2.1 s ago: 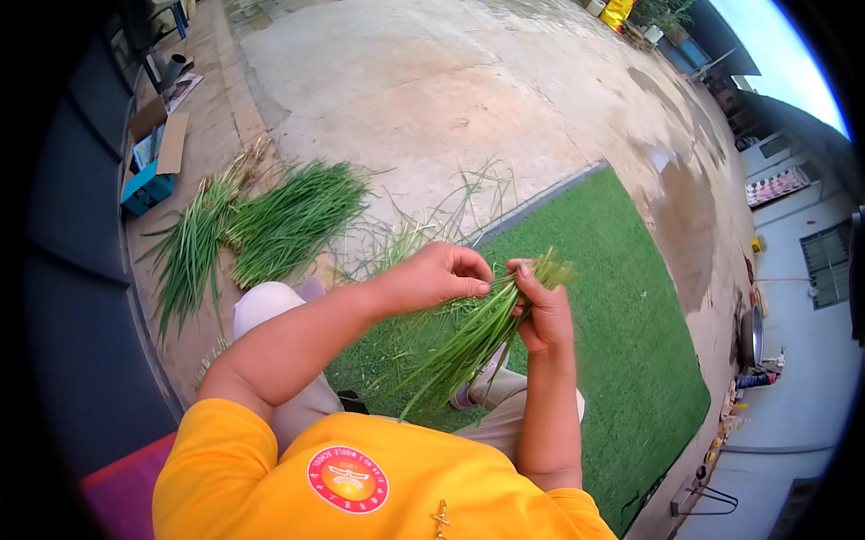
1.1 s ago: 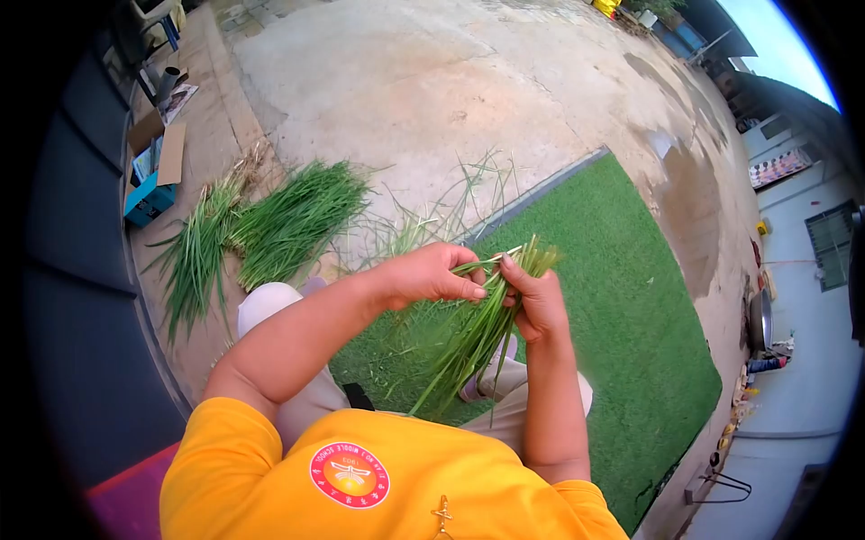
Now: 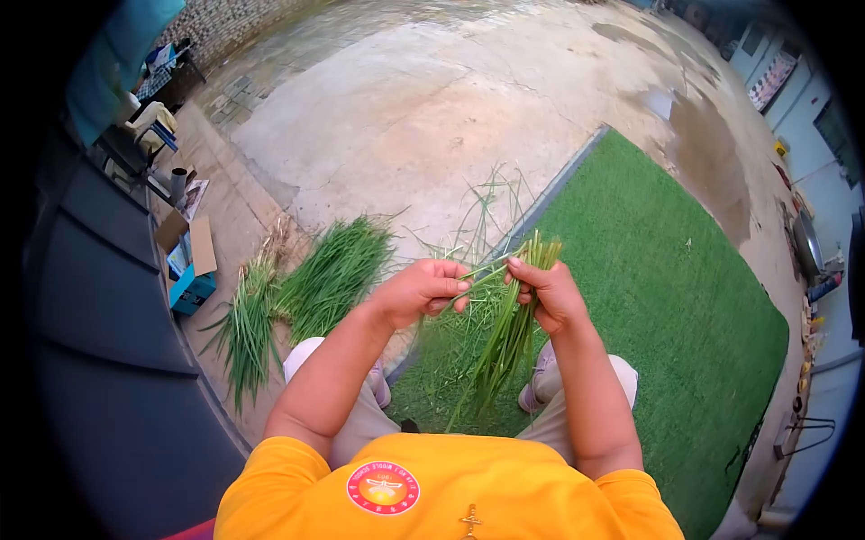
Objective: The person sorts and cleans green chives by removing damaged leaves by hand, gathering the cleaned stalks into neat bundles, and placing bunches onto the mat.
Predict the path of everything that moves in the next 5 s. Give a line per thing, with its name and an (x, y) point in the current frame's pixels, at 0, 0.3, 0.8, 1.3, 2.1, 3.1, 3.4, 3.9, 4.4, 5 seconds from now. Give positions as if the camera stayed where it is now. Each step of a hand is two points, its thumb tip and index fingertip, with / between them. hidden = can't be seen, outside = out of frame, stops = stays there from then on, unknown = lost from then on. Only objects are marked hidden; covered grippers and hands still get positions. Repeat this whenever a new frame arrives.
bunch of green chives: (514, 315) (532, 307) (527, 309) (526, 309) (509, 312) (515, 311) (520, 310) (522, 310) (521, 305) (543, 302)
small handful of chive stalks: hidden (407, 264) (417, 267) (418, 274) (441, 284) (460, 306) (452, 294) (447, 294) (436, 281) (385, 256)
left hand: (468, 286)/(469, 289) (431, 250)/(434, 257) (442, 261)/(445, 264) (445, 270)/(445, 277) (462, 260)/(475, 266) (485, 301)/(485, 292) (475, 289)/(477, 282) (472, 285)/(471, 280) (455, 267)/(448, 261) (394, 227)/(386, 227)
right hand: (507, 262)/(509, 266) (552, 238)/(550, 241) (549, 236)/(548, 239) (534, 244)/(534, 249) (496, 262)/(497, 266) (506, 250)/(498, 250) (510, 252)/(501, 248) (502, 260)/(506, 262) (512, 256)/(504, 250) (565, 234)/(558, 231)

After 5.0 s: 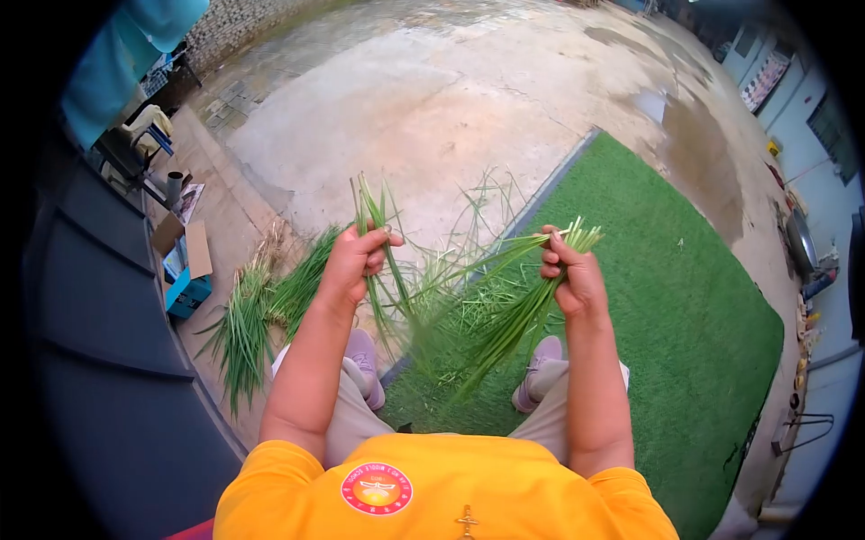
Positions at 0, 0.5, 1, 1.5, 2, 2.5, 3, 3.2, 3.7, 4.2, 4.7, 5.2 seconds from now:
bunch of green chives: (531, 300) (531, 300) (524, 301) (514, 309) (514, 310) (536, 303) (494, 307) (485, 312) (548, 276) (489, 295) (535, 288) (506, 304)
small handful of chive stalks: (377, 256) (391, 258) (432, 273) (448, 280) (440, 278) (407, 271) (432, 295) (431, 297) (408, 283) (427, 289) (413, 286) (431, 296)
left hand: (386, 228)/(378, 228) (407, 242)/(408, 244) (457, 272)/(457, 270) (474, 284)/(470, 279) (462, 283)/(454, 279) (430, 277)/(425, 271) (451, 303)/(447, 298) (453, 302)/(450, 300) (424, 278)/(426, 273) (446, 282)/(440, 282) (431, 275)/(423, 277) (447, 292)/(452, 299)
right hand: (552, 234)/(545, 231) (557, 234)/(548, 230) (527, 242)/(522, 241) (505, 255)/(502, 250) (495, 268)/(490, 255) (505, 271)/(502, 259) (495, 242)/(489, 245) (474, 255)/(471, 259) (599, 210)/(590, 212) (456, 268)/(459, 266) (511, 243)/(517, 244) (488, 248)/(484, 245)

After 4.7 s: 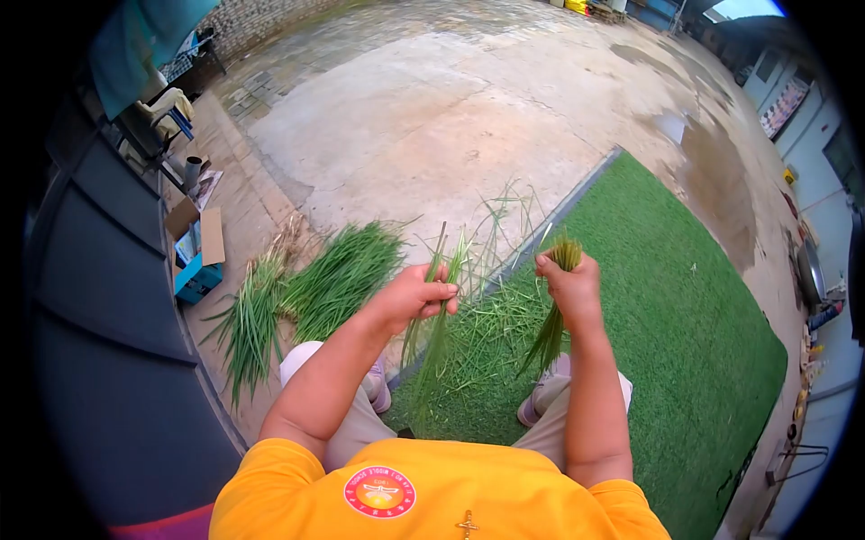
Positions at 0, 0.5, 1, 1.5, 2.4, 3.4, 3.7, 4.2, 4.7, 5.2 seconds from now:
bunch of green chives: (557, 305) (528, 319) (551, 302) (563, 308) (556, 317) (549, 312) (549, 313) (553, 308) (584, 301) (581, 312)
small handful of chive stalks: (437, 294) (455, 307) (433, 287) (458, 301) (419, 272) (464, 317) (463, 321) (458, 303) (363, 247) (405, 270)
left hand: (456, 285)/(448, 287) (472, 304)/(475, 311) (447, 266)/(457, 276) (469, 287)/(482, 294) (438, 251)/(446, 258) (502, 323)/(500, 331) (500, 331)/(497, 334) (465, 318)/(460, 317) (385, 232)/(384, 225) (431, 251)/(438, 255)
right hand: (537, 259)/(543, 261) (516, 263)/(510, 259) (604, 237)/(596, 239) (581, 245)/(576, 248) (583, 252)/(577, 251) (573, 249)/(571, 251) (574, 250)/(570, 251) (595, 244)/(590, 245) (660, 251)/(654, 246) (622, 247)/(616, 245)

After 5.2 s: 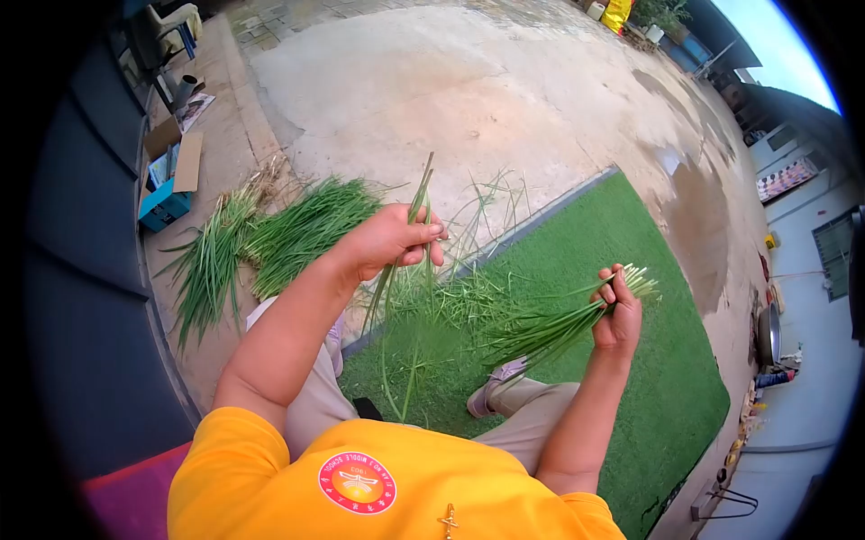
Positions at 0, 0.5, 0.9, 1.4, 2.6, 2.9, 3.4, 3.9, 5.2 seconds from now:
bunch of green chives: (568, 321) (512, 307) (536, 309) (565, 304) (546, 296) (546, 295) (549, 293) (512, 303) (551, 313)
small handful of chive stalks: (404, 240) (462, 295) hidden hidden hidden hidden hidden hidden hidden
left hand: (438, 226)/(443, 232) (489, 304)/(481, 321) (439, 232)/(441, 233) (419, 188)/(421, 178) (510, 324)/(515, 305) (509, 320)/(511, 305) (511, 317)/(512, 310) (494, 269)/(492, 273) (431, 262)/(438, 243)
right hand: (622, 268)/(616, 265) (492, 281)/(487, 260) (608, 257)/(598, 256) (658, 290)/(651, 284) (634, 278)/(628, 271) (629, 276)/(622, 271) (615, 272)/(605, 267) (559, 260)/(549, 261) (619, 274)/(609, 270)

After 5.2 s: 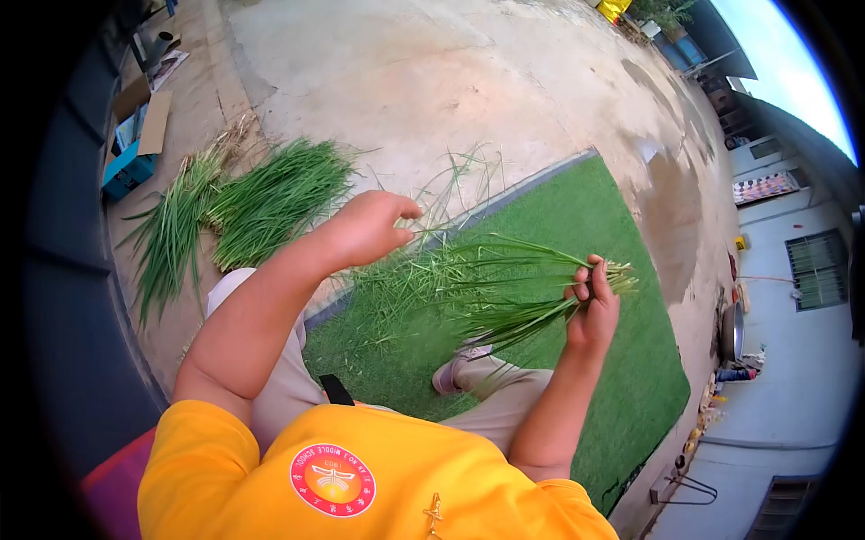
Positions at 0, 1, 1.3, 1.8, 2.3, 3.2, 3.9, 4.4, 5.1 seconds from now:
left hand: (407, 235)/(414, 215) (485, 345)/(490, 332) (476, 314)/(481, 271) (485, 310)/(502, 289) (494, 308)/(508, 297) (493, 308)/(515, 301) (426, 193)/(422, 163) (420, 184)/(423, 167) (465, 310)/(458, 299)
right hand: (605, 263)/(593, 258) (594, 255)/(583, 253) (614, 275)/(604, 271) (595, 265)/(583, 262) unknown

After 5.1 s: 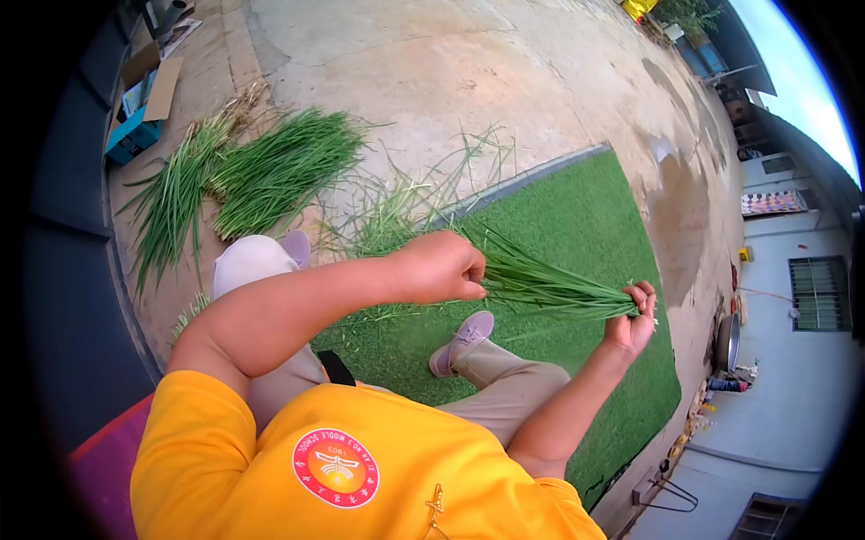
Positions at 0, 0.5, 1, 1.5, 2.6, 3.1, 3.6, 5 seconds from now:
bunch of green chives: (547, 285) (546, 286) (541, 277) (547, 271) (560, 271) (553, 270) (541, 273) (275, 132)
left hand: (474, 296)/(468, 283) (475, 275)/(465, 275) (438, 195)/(426, 199) (450, 289)/(452, 284) (410, 221)/(405, 222) (405, 194)/(402, 195) (429, 189)/(414, 191) (266, 171)/(261, 164)
right hand: (657, 294)/(652, 292) (649, 293)/(645, 290) (646, 291)/(641, 287) (648, 291)/(646, 289) (649, 295)/(649, 292) (647, 291)/(647, 288) (647, 290)/(645, 287) (646, 273)/(643, 261)

